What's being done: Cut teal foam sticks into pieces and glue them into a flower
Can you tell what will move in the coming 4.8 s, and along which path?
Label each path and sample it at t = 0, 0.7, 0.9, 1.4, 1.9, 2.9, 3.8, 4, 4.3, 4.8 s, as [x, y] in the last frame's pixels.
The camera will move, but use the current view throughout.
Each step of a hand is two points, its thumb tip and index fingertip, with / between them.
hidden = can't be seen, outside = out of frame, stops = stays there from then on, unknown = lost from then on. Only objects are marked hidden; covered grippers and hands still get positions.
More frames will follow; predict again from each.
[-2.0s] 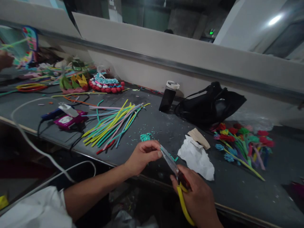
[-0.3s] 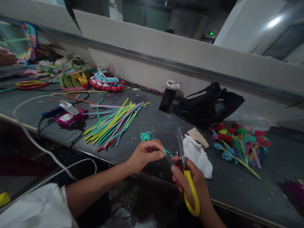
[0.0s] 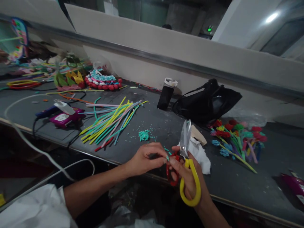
scissors with yellow and red handles: [184, 161] [186, 160] [184, 160] [183, 160] [174, 168] [190, 162] [181, 159] [173, 162] [171, 163] [172, 166]
short teal stick piece: [168, 159] [170, 158] [171, 159] [167, 156] [157, 142] [147, 136] hidden hidden hidden hidden
short teal stick piece: [166, 149] [166, 149] [166, 149] [166, 149] [166, 149] [166, 149] [166, 138] [159, 131] [156, 133] [158, 136]
left hand: [167, 161]/[169, 161] [169, 161]/[171, 161] [170, 160]/[172, 158] [169, 158]/[166, 157] [159, 144]/[156, 144] [145, 138]/[149, 136] [164, 141]/[164, 143] [158, 136]/[156, 137] [158, 137]/[156, 138] [159, 141]/[157, 141]
right hand: [172, 159]/[174, 149] [173, 159]/[177, 149] [173, 159]/[175, 149] [171, 159]/[172, 151] [176, 168]/[173, 157] [181, 159]/[184, 154] [175, 156]/[176, 150] [169, 159]/[171, 151] [168, 160]/[169, 152] [168, 164]/[169, 156]

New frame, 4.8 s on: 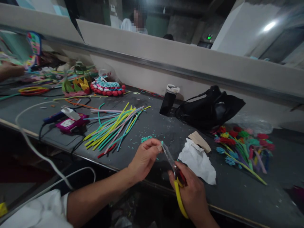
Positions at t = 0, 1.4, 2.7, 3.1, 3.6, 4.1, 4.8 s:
scissors with yellow and red handles: [176, 175] [177, 179] [177, 177] [183, 175] [171, 173] [171, 172] [176, 169]
short teal stick piece: [162, 144] [164, 146] [165, 147] [171, 159] hidden hidden hidden
left hand: [163, 149]/[161, 149] [165, 150]/[163, 150] [165, 151]/[163, 151] [170, 163]/[168, 164] [170, 165]/[168, 166] [167, 170]/[167, 171] [168, 168]/[169, 174]
right hand: [172, 173]/[173, 164] [173, 176]/[173, 168] [171, 174]/[170, 169] [177, 169]/[180, 160] [180, 181]/[167, 160] [180, 181]/[168, 161] [180, 173]/[173, 160]

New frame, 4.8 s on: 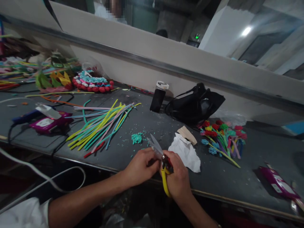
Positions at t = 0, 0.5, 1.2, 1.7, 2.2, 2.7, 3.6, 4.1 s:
scissors with yellow and red handles: [164, 163] [166, 162] [172, 164] [177, 159] [177, 159] [170, 167] [173, 167] [176, 160]
short teal stick piece: hidden hidden [163, 156] [163, 156] [162, 156] [152, 145] [153, 144] [161, 158]
left hand: [157, 162]/[158, 168] [159, 163]/[161, 168] [159, 160]/[162, 164] [163, 159]/[162, 159] [163, 158]/[161, 157] [154, 145]/[152, 147] [154, 146]/[153, 146] [162, 161]/[162, 160]
right hand: [168, 166]/[161, 154] [169, 162]/[164, 152] [166, 161]/[167, 152] [163, 159]/[168, 151] [167, 157]/[169, 150] [167, 167]/[167, 158] [167, 166]/[168, 159] [163, 160]/[167, 149]

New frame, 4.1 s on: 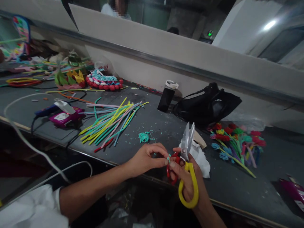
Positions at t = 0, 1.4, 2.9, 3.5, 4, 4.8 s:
scissors with yellow and red handles: [185, 162] [178, 171] [181, 168] [190, 162] [198, 158] [174, 166]
short teal stick piece: [169, 158] [161, 145] [162, 148] [147, 139] hidden hidden
short teal stick piece: [171, 157] [171, 157] [171, 157] [171, 157] [167, 149] [160, 136]
left hand: [170, 162]/[170, 161] [162, 147]/[160, 149] [163, 149]/[160, 149] [146, 142]/[148, 142] [172, 158]/[169, 158] [161, 139]/[159, 140]
right hand: [171, 161]/[175, 150] [175, 169]/[175, 160] [174, 166]/[175, 159] [177, 159]/[180, 151] [187, 155]/[188, 147] [170, 164]/[172, 155]

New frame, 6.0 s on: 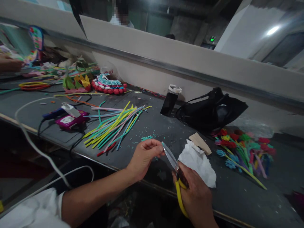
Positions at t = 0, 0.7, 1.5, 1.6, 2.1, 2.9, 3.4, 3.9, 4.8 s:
scissors with yellow and red handles: [178, 175] [188, 170] [193, 171] [195, 172] [185, 183] [181, 181] [180, 182] [189, 170] [190, 178]
short teal stick piece: [163, 147] [171, 159] [175, 167] [175, 166] [173, 165] [164, 149] [165, 151] [171, 165] [175, 166]
left hand: [165, 148]/[163, 150] [172, 162]/[170, 162] [176, 169]/[175, 169] [177, 170]/[174, 169] [175, 167]/[172, 167] [166, 153]/[162, 153] [166, 154]/[162, 153] [171, 166]/[170, 166] [177, 171]/[174, 169]
right hand: [177, 174]/[177, 164] [178, 166]/[178, 157] [177, 169]/[183, 157] [178, 168]/[185, 159] [181, 175]/[180, 166] [178, 177]/[177, 169] [177, 179]/[175, 171] [177, 170]/[177, 159] [181, 171]/[184, 163]

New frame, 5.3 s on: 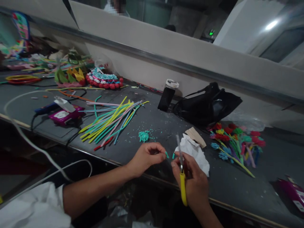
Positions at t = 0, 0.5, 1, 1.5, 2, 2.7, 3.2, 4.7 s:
scissors with yellow and red handles: [182, 170] [178, 172] [178, 174] [180, 172] [182, 161] [201, 164] [200, 162] [192, 158]
short teal stick piece: [167, 155] [160, 144] [159, 145] [162, 149] [167, 160] [148, 138] hidden hidden
left hand: [168, 157]/[164, 157] [162, 148]/[159, 148] [162, 149]/[158, 149] [162, 151]/[159, 150] [167, 162]/[167, 162] [150, 139]/[153, 138] [171, 158]/[169, 157] [166, 154]/[168, 154]
right hand: [176, 163]/[177, 155] [177, 170]/[175, 161] [177, 171]/[174, 163] [176, 170]/[175, 164] [168, 162]/[173, 152] [190, 160]/[193, 153] [189, 160]/[189, 152] [180, 153]/[184, 146]

